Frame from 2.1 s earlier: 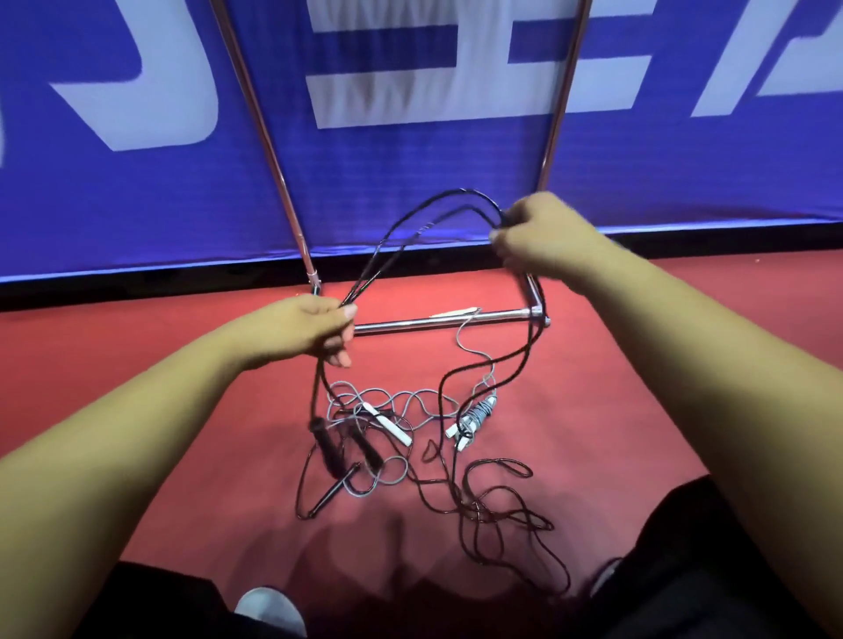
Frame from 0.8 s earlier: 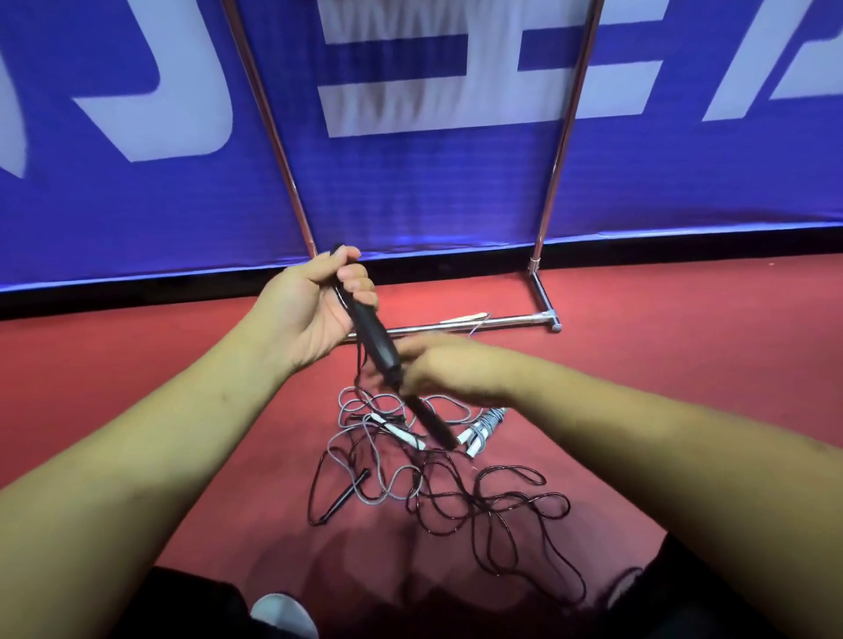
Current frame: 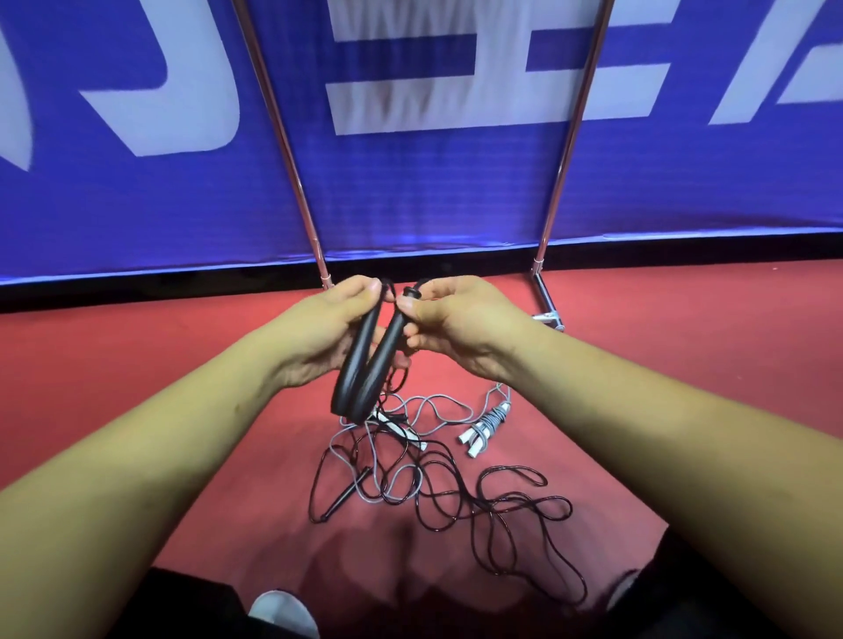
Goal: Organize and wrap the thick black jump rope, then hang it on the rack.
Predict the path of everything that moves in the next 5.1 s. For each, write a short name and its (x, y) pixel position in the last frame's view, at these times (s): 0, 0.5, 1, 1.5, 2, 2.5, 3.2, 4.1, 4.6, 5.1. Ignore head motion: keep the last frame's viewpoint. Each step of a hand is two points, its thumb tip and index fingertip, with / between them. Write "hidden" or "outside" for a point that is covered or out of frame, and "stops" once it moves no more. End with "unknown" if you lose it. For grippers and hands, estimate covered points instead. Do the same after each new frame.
thick black jump rope: (369, 356) (357, 363) (377, 333) (391, 318) (339, 253) (325, 270) (390, 282) (407, 319) (402, 337) (417, 287)
left hand: (387, 287)/(397, 303) (420, 286)/(410, 332) (403, 361)/(382, 354) (371, 346)/(371, 334) (365, 254)/(377, 275) (321, 234)/(355, 237) (401, 311)/(392, 311) (405, 358)/(403, 356) (397, 372)/(390, 368) (417, 341)/(427, 317)
right hand: (394, 306)/(403, 307) (398, 299)/(411, 278) (418, 305)/(442, 324) (422, 296)/(466, 293) (446, 271)/(444, 291) (383, 338)/(377, 366) (409, 335)/(420, 342) (442, 300)/(446, 297) (455, 307)/(447, 302) (459, 290)/(456, 300)

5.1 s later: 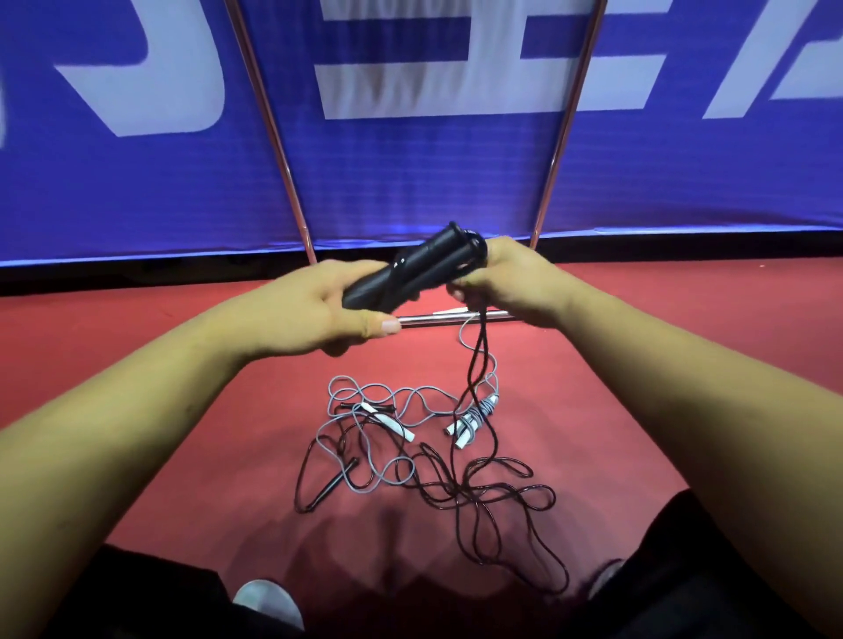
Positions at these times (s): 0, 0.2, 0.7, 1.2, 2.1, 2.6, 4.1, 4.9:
thick black jump rope: (402, 277) (360, 215) (346, 278) (417, 362) (373, 260) (375, 309) (373, 277) (404, 351)
left hand: (400, 331)/(411, 307) (365, 261)/(357, 255) (329, 307)/(322, 281) (400, 378)/(416, 362) (361, 300)/(352, 299) (350, 327)/(347, 313) (386, 308)/(375, 277) (403, 381)/(413, 354)
right hand: (446, 281)/(442, 291) (414, 299)/(408, 323) (343, 353)/(343, 384) (413, 293)/(418, 313) (404, 310)/(401, 321) (385, 336)/(381, 352) (417, 327)/(417, 344) (412, 343)/(429, 308)

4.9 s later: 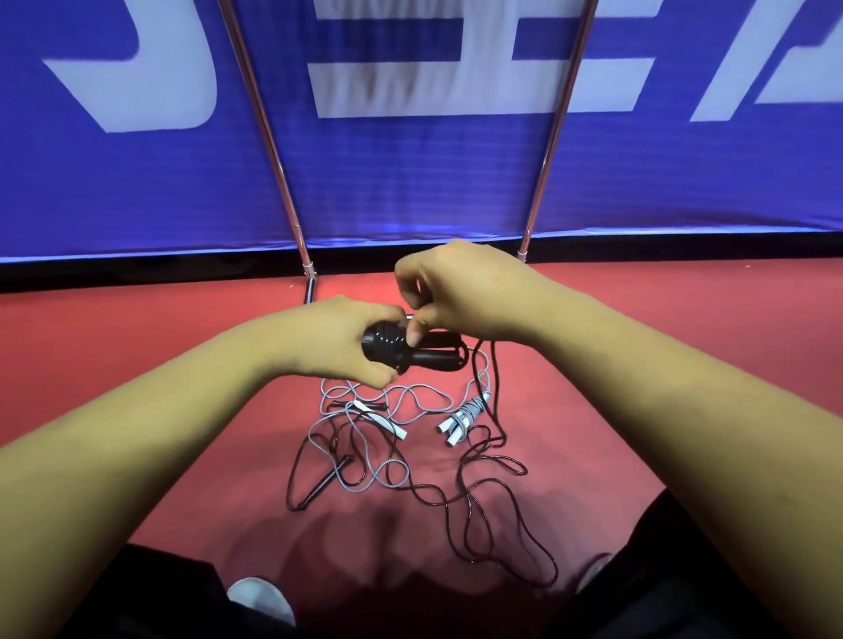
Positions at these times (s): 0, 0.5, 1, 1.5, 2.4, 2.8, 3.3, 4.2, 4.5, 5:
thick black jump rope: (395, 347) (389, 266) (359, 276) (404, 348) (403, 287) (355, 272) (351, 311) (402, 310) (364, 247) (369, 314)
left hand: (394, 376)/(404, 349) (413, 317)/(400, 291) (374, 316)/(367, 266) (419, 398)/(404, 344) (430, 307)/(440, 262) (378, 301)/(353, 272) (373, 342)/(371, 322) (427, 349)/(408, 329) (403, 261)/(400, 224) (377, 342)/(368, 303)
right hand: (403, 338)/(419, 304) (410, 290)/(422, 300) (392, 326)/(406, 342) (409, 332)/(417, 319) (424, 315)/(422, 318) (381, 309)/(393, 348) (382, 343)/(395, 363) (412, 301)/(416, 298) (408, 293)/(406, 331) (394, 328)/(407, 337)

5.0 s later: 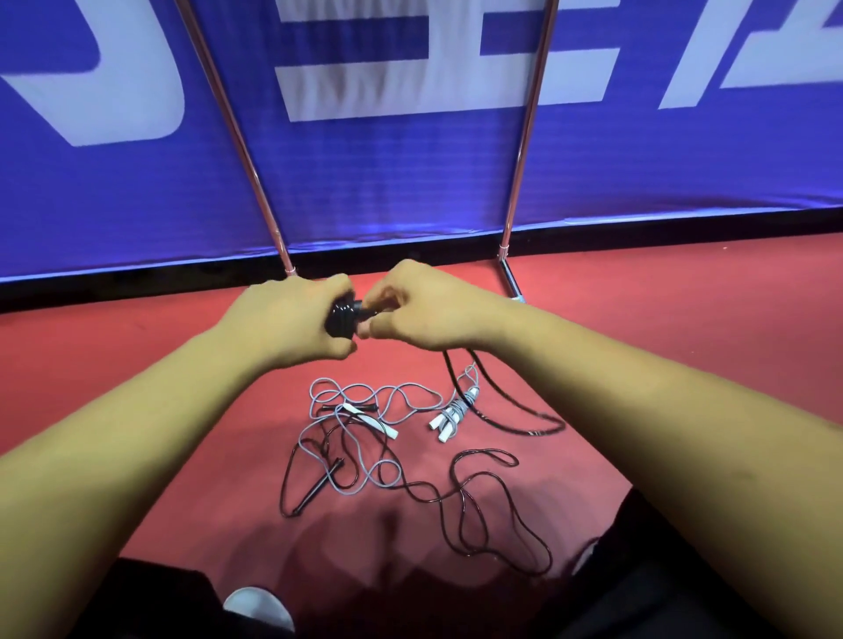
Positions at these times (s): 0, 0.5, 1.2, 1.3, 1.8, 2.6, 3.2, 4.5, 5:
thick black jump rope: (344, 316) (396, 334) (316, 269) (323, 274) (391, 333) (336, 273) (373, 333) (355, 301) (344, 297)
left hand: (355, 344)/(344, 306) (428, 359)/(384, 358) (348, 292)/(324, 265) (349, 301)/(334, 263) (425, 375)/(400, 331) (380, 277)/(364, 252) (372, 359)/(361, 338) (367, 246)/(391, 268) (350, 245)/(389, 270)
right hand: (368, 329)/(382, 337) (381, 294)/(398, 295) (383, 309)/(391, 333) (370, 323)/(382, 348) (387, 299)/(393, 306) (411, 296)/(411, 321) (390, 317)/(394, 325) (400, 273)/(402, 282) (389, 250)/(384, 259)

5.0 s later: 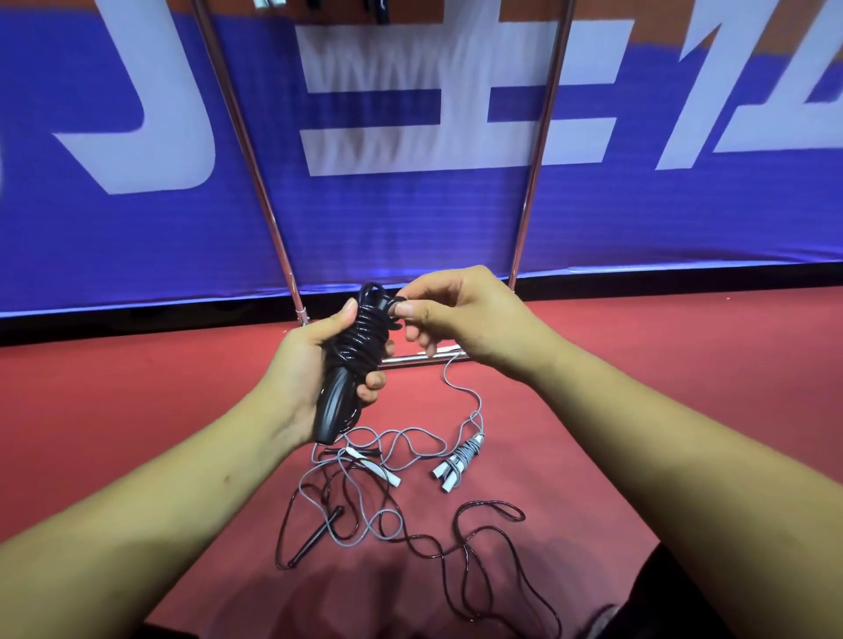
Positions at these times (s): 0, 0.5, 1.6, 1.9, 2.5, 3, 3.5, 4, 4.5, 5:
thick black jump rope: (356, 352) (348, 346) (366, 352) (375, 356) (373, 355) (363, 353) (351, 352) (343, 343) (345, 351) (344, 338)
left hand: (363, 303)/(399, 325) (355, 293)/(397, 317) (386, 306)/(396, 285) (392, 317)/(405, 284) (391, 311)/(412, 285) (389, 322)/(414, 287) (376, 306)/(389, 304) (362, 295)/(363, 303) (377, 306)/(378, 306) (372, 272)/(377, 296)
right hand: (400, 309)/(395, 316) (408, 288)/(429, 297) (407, 302)/(411, 300) (423, 309)/(430, 308) (427, 305)/(433, 304) (413, 305)/(412, 283) (405, 290)/(397, 282) (389, 271)/(409, 288) (404, 275)/(408, 299) (429, 228)/(428, 254)

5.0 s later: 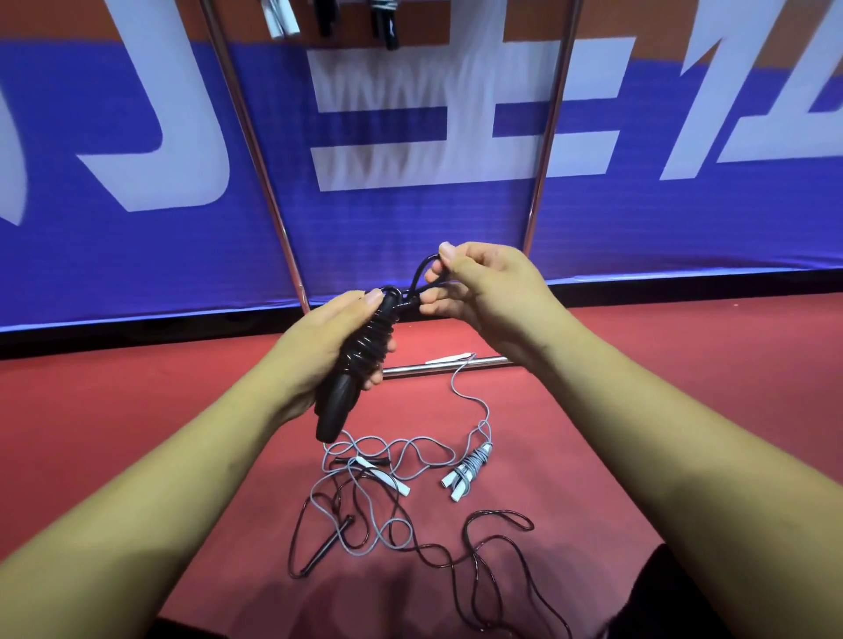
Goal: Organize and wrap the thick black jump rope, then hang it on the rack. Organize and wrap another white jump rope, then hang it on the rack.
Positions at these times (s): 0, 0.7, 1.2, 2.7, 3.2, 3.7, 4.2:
thick black jump rope: (360, 356) (406, 19) outside hidden hidden hidden hidden
white jump rope with grey cord: (382, 476) (382, 476) (382, 476) (382, 476) (382, 452) (382, 473) (371, 411)
left hand: (386, 292)/(390, 314) outside outside (405, 398)/(407, 401) (377, 483)/(378, 466) (353, 510)/(366, 502) (359, 413)/(365, 417)
right hand: (440, 250)/(439, 275) outside outside (456, 391)/(459, 397) (388, 483)/(395, 483) (398, 516)/(396, 518) (385, 426)/(391, 445)

